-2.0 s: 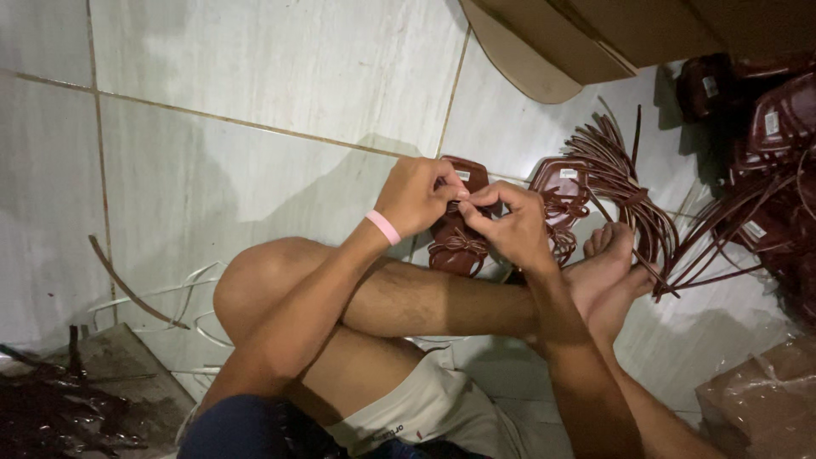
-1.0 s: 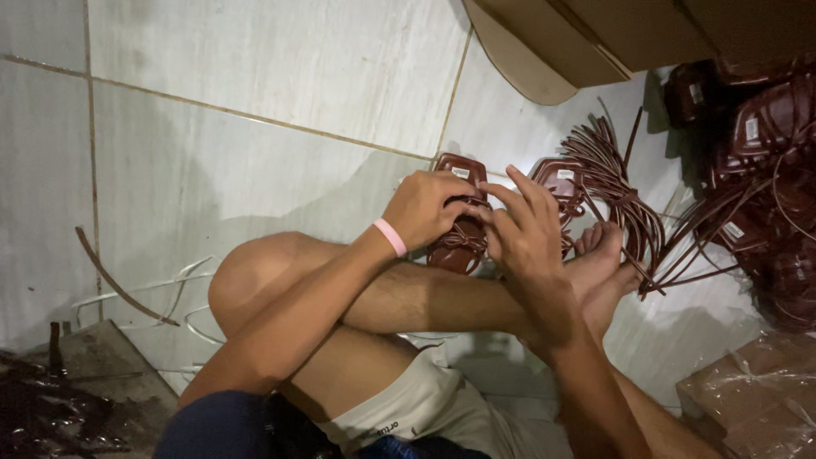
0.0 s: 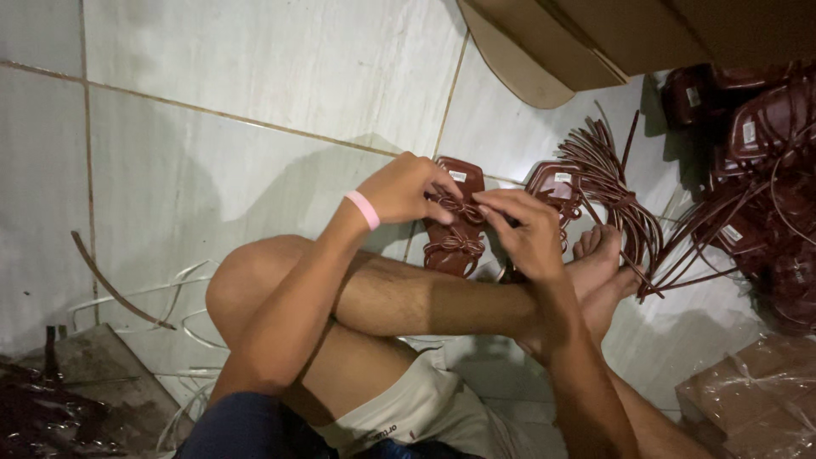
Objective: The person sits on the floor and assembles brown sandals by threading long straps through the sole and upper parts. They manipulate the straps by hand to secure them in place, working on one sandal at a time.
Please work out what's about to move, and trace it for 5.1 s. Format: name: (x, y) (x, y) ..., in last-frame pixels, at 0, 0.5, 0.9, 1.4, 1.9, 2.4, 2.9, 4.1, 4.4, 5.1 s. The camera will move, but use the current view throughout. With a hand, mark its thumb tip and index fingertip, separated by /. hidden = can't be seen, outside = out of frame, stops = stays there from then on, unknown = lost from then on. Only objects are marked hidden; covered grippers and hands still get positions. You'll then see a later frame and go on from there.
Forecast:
left hand: (445, 220)/(456, 197) (445, 231)/(464, 196) (451, 226)/(458, 197) (447, 224)/(456, 198) (443, 223)/(459, 197) (447, 228)/(480, 197) (460, 208)/(467, 192) (461, 227)/(469, 198) (464, 214)/(462, 203) (474, 219)/(474, 202)
right hand: (484, 211)/(479, 193) (484, 213)/(476, 200) (489, 200)/(481, 190) (491, 197)/(483, 186) (503, 200)/(503, 179) (485, 213)/(490, 202) (483, 209)/(489, 199) (474, 228)/(484, 221) (477, 218)/(479, 211) (486, 223)/(486, 217)

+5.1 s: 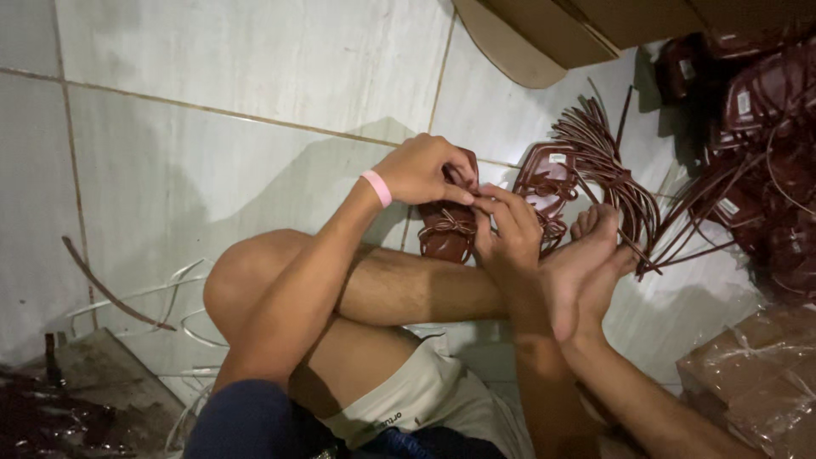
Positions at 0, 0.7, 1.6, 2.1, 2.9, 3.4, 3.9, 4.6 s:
left hand: (468, 203)/(468, 187) (459, 187)/(456, 176) (446, 183)/(442, 179) (450, 183)/(444, 178) (440, 207)/(469, 178) (443, 201)/(457, 157) (450, 193)/(452, 173) (432, 218)/(455, 180)
right hand: (481, 206)/(480, 200) (479, 212)/(487, 197) (455, 197)/(462, 187) (455, 202)/(468, 195) (474, 207)/(475, 191) (522, 230)/(538, 211) (614, 235)/(577, 213) (474, 203)/(479, 190)

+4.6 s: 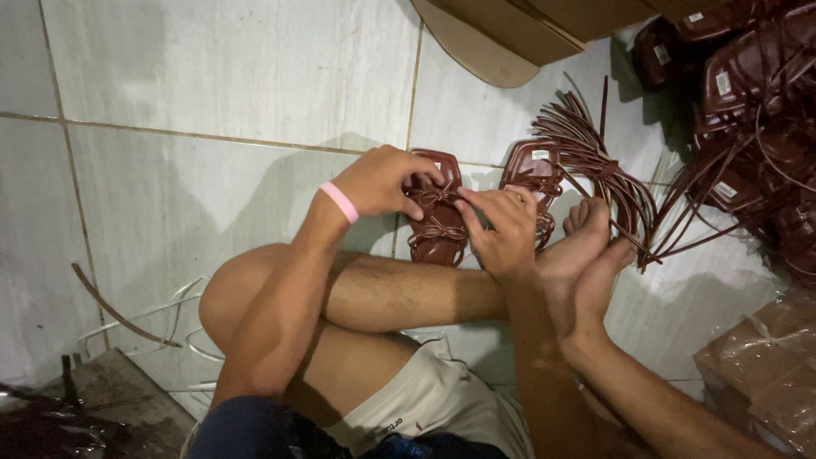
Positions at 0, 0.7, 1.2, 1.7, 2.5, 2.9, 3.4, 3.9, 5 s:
brown strappy sandal: (436, 210) (434, 209) (445, 217) (448, 247) (578, 362) (586, 378) (702, 427) (759, 343) outside
brown strappy sandal: (529, 189) (529, 189) (529, 189) (525, 224) (565, 167) (600, 191) (693, 255) outside outside
left hand: (420, 221)/(440, 182) (440, 205)/(443, 184) (444, 201)/(443, 187) (413, 195)/(415, 163) (453, 236)/(438, 216) (487, 226)/(438, 223) (477, 206)/(425, 197) (592, 298)/(577, 263) (727, 204)/(708, 237)
right hand: (460, 203)/(464, 191) (458, 202)/(461, 190) (545, 217)/(558, 189) (545, 226)/(564, 190) (582, 170)/(607, 172) (599, 190)/(630, 195) (591, 258)/(677, 241) (700, 251)/(691, 223) outside

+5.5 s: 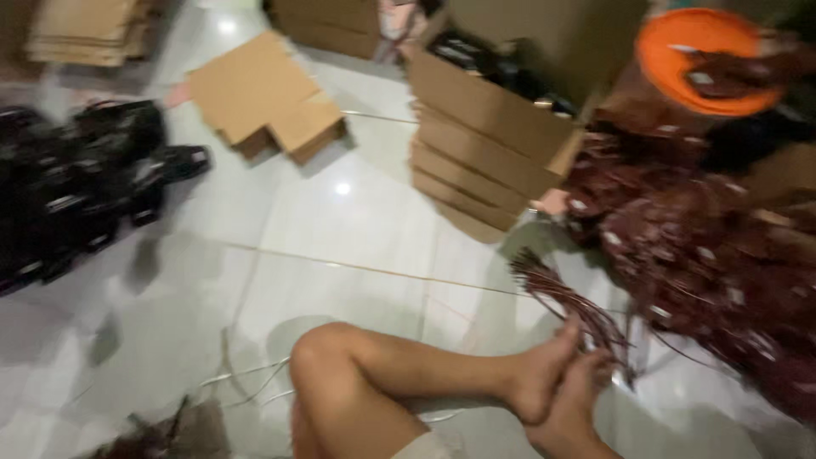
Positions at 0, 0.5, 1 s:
left hand: (561, 319)/(599, 360) (556, 324)/(600, 366) (588, 306)/(653, 363)
right hand: (601, 238)/(607, 221) (559, 368)/(529, 332) (573, 292)/(579, 286)

